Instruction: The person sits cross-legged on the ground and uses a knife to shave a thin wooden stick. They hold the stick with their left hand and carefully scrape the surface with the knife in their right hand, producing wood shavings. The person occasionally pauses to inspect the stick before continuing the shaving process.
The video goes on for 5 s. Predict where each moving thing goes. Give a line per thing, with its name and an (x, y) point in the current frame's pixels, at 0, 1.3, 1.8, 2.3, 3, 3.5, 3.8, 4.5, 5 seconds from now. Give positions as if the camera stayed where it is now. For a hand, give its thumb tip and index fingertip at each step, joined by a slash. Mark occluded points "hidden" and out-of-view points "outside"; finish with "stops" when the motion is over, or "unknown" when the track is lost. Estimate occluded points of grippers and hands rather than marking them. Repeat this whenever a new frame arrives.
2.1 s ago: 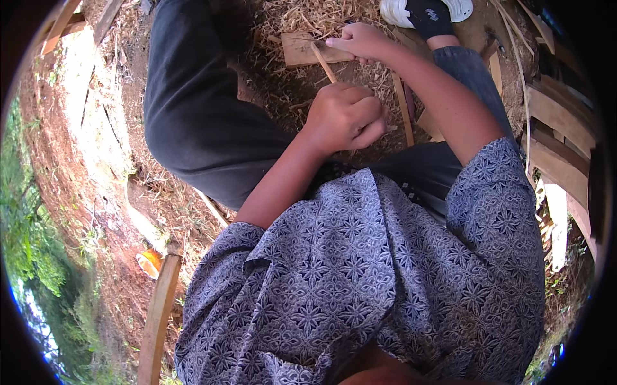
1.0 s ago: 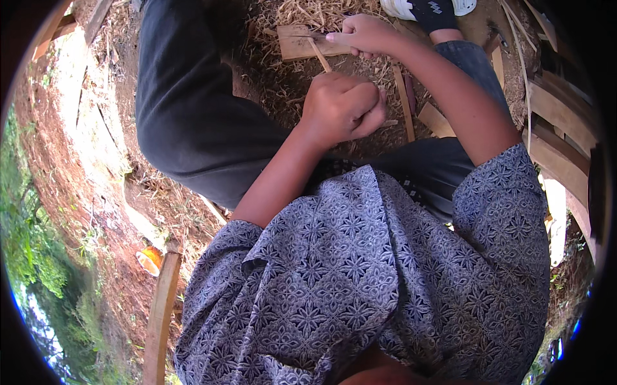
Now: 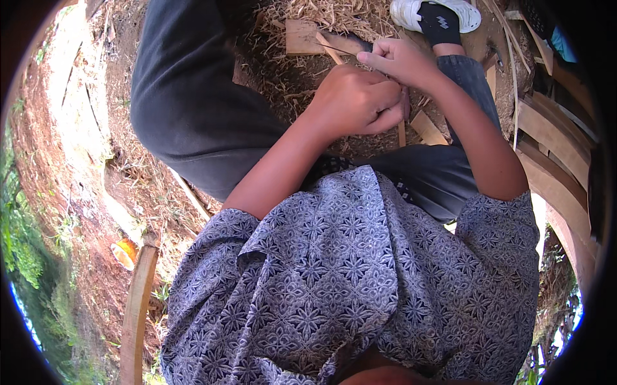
small carving knife: (346, 52) (353, 64) (334, 55) (352, 61) (325, 40) (352, 68) (344, 66) (316, 41) (327, 41)
left hand: (393, 99)/(383, 102) (397, 119)/(385, 118) (395, 123)/(385, 120) (394, 118)/(386, 118) (392, 116)/(385, 117) (391, 103)/(376, 109) (388, 95)/(370, 107) (387, 85)/(368, 99) (343, 47)/(324, 71)
right hand: (359, 58)/(379, 64) (367, 69)/(389, 74) (347, 61)/(369, 65) (365, 66)/(384, 72) (336, 49)/(357, 52) (364, 75)/(383, 84) (355, 72)/(373, 81) (329, 51)/(346, 54) (335, 46)/(336, 62)

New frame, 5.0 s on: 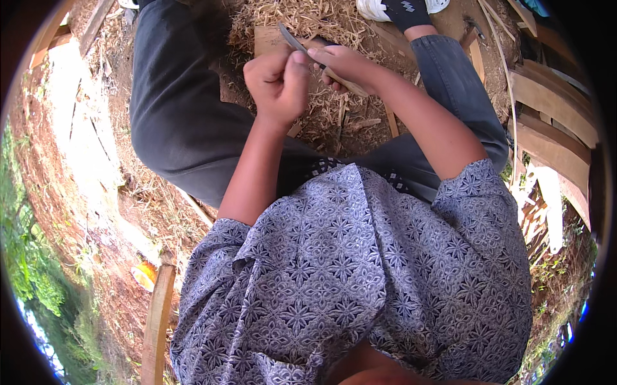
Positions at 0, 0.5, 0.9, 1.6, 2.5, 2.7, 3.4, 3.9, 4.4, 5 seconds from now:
thin wooden stick: (307, 54) (314, 50) (338, 46) (343, 47) (313, 66) (310, 61) (300, 57) (299, 57) (300, 59) (293, 58)
small carving knife: (301, 48) (289, 50) (302, 50) (299, 51) (322, 75) (312, 63) (309, 54) (318, 53) (299, 49) (297, 47)
left hand: (300, 51)/(290, 77) (278, 35)/(269, 66) (316, 29)/(297, 57) (336, 52)/(311, 69) (362, 123)/(352, 119) (360, 108)/(350, 107) (359, 99)/(350, 98) (360, 104)/(348, 102) (361, 104)/(351, 101) (352, 100)/(345, 96)
right hand: (309, 51)/(315, 66) (309, 68)/(302, 61) (314, 64)/(309, 59) (312, 67)/(310, 66) (333, 79)/(344, 84) (322, 69)/(334, 75) (318, 60)/(340, 64) (328, 58)/(347, 65) (308, 53)/(329, 55) (306, 49)/(329, 54)

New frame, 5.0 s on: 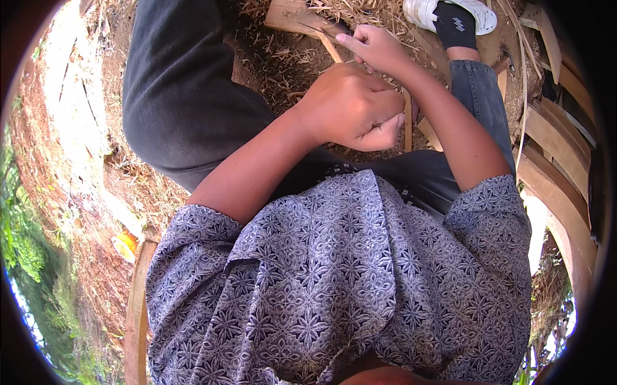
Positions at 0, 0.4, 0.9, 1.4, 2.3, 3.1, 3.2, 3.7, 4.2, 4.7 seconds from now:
small carving knife: (327, 34) (321, 26) (332, 35) (324, 30) (323, 29) (326, 31) (324, 29) (363, 63) (354, 53) (349, 52)
left hand: (390, 118)/(382, 111) (386, 114)/(379, 109) (390, 125)/(380, 119) (388, 121)/(376, 116) (384, 112)/(374, 111) (392, 119)/(380, 115) (393, 119)/(381, 115) (395, 118)/(384, 116) (402, 126)/(389, 120) (401, 128)/(389, 122)
right hand: (336, 39)/(359, 49) (332, 32)/(354, 36) (343, 37)/(370, 42) (336, 29)/(359, 36) (334, 30)/(357, 37) (337, 33)/(361, 40) (334, 32)/(359, 38) (375, 66)/(401, 72) (366, 60)/(391, 66) (363, 58)/(391, 62)

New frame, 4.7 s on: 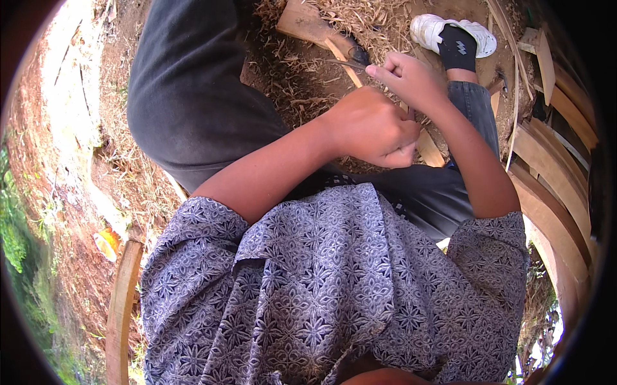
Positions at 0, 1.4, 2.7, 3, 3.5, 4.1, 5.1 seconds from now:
small carving knife: (356, 65) (337, 56) (334, 45) (354, 68) (325, 44) (349, 60) (347, 59)
left hand: (403, 142)/(391, 136) (398, 126)/(391, 124) (397, 128)/(385, 126) (395, 130)/(387, 128) (400, 134)/(393, 130) (400, 140)/(392, 136) (398, 135)/(391, 130)
right hand: (368, 73)/(394, 79) (351, 63)/(371, 69) (350, 51)/(372, 60) (366, 73)/(388, 80) (340, 51)/(360, 59) (363, 67)/(384, 75) (361, 65)/(380, 76)

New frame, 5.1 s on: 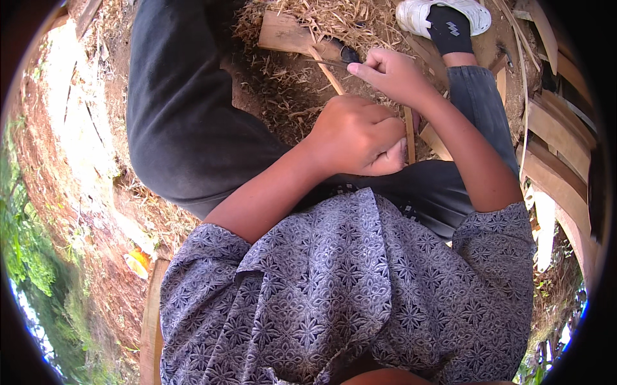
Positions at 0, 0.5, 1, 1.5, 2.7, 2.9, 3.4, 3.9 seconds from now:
small carving knife: (336, 64) (314, 58) (330, 50) (318, 47) (332, 52) (331, 59) (324, 38) (338, 59)
right hand: (351, 67)/(374, 75) (330, 59)/(355, 62) (343, 55)/(368, 61) (329, 55)/(352, 60) (346, 57)/(372, 63) (346, 63)/(372, 67) (335, 46)/(360, 51) (351, 62)/(377, 64)

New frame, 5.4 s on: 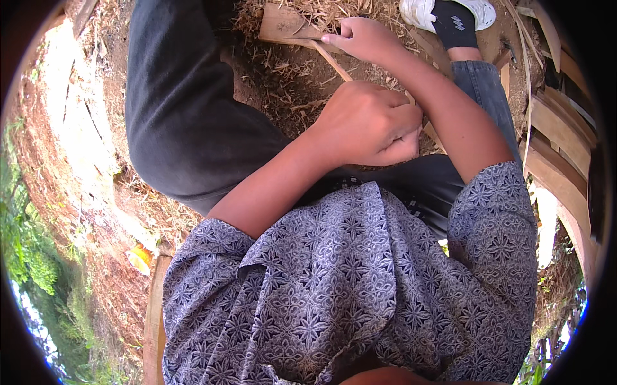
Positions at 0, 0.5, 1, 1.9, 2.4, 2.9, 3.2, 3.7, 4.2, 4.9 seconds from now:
small carving knife: (312, 38) (331, 51) (318, 36) (350, 53) (332, 45) (337, 41) (348, 56) (318, 34) (349, 53) (317, 34)
left hand: (407, 128)/(398, 126) (411, 121)/(398, 119) (411, 120)/(397, 120) (420, 131)/(391, 132) (421, 129)/(398, 127) (419, 123)/(394, 126) (419, 123)/(392, 126) (420, 123)/(394, 126) (405, 127)/(381, 127) (412, 121)/(385, 127)
right hand: (325, 39)/(355, 42) (345, 55)/(372, 56) (330, 37)/(356, 41) (365, 57)/(391, 64) (346, 47)/(373, 51) (350, 48)/(378, 56) (362, 60)/(393, 66) (332, 34)/(361, 36) (362, 59)/(387, 68) (330, 37)/(357, 41)

